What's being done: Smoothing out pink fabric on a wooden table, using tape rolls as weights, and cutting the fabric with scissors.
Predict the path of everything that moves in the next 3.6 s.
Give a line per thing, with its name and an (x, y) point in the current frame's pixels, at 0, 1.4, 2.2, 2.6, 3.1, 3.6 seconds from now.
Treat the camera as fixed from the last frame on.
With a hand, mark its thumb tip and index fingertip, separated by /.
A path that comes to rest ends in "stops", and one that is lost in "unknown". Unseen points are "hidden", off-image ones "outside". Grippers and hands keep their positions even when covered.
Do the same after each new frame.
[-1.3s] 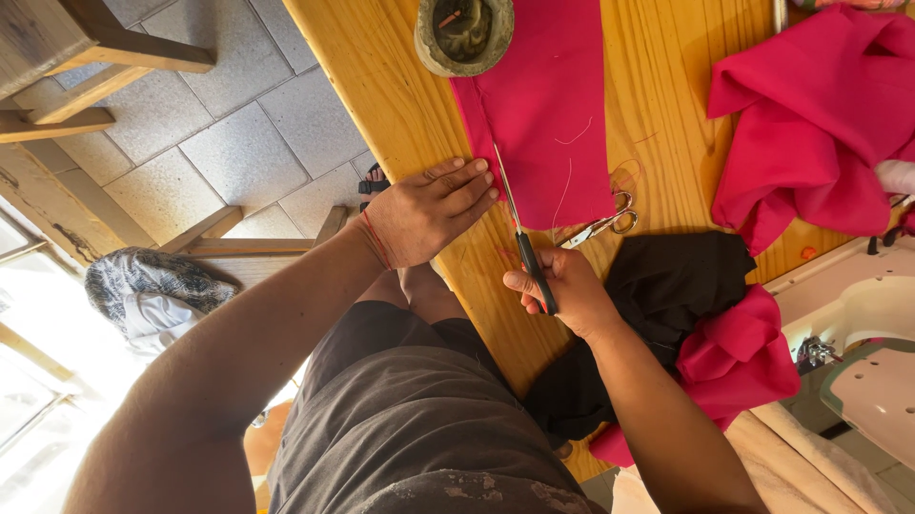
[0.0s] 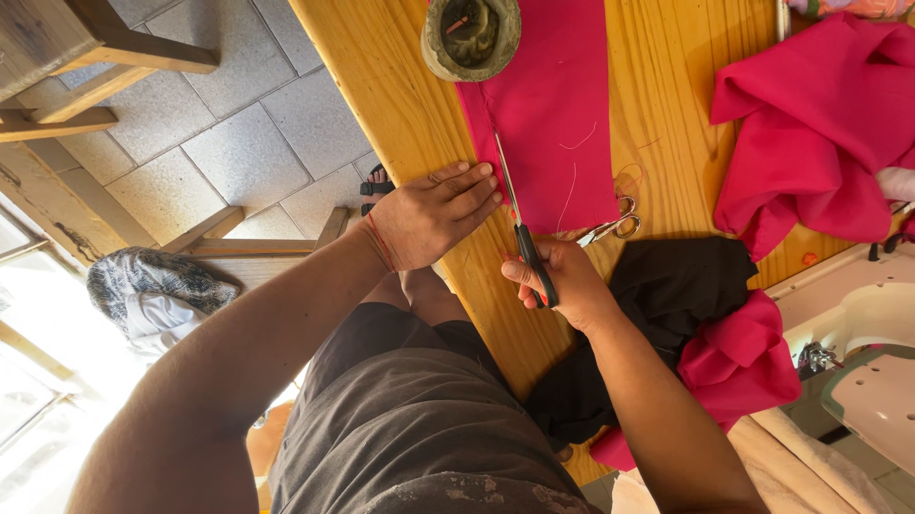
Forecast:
black-handled scissors: (522, 227) (516, 205) (514, 194) (513, 189) (525, 210) (550, 306)
right hand: (495, 264)/(517, 275) (493, 244)/(518, 257) (491, 233)/(516, 248) (490, 229)/(515, 243) (509, 254)/(528, 267) (537, 343)/(550, 350)

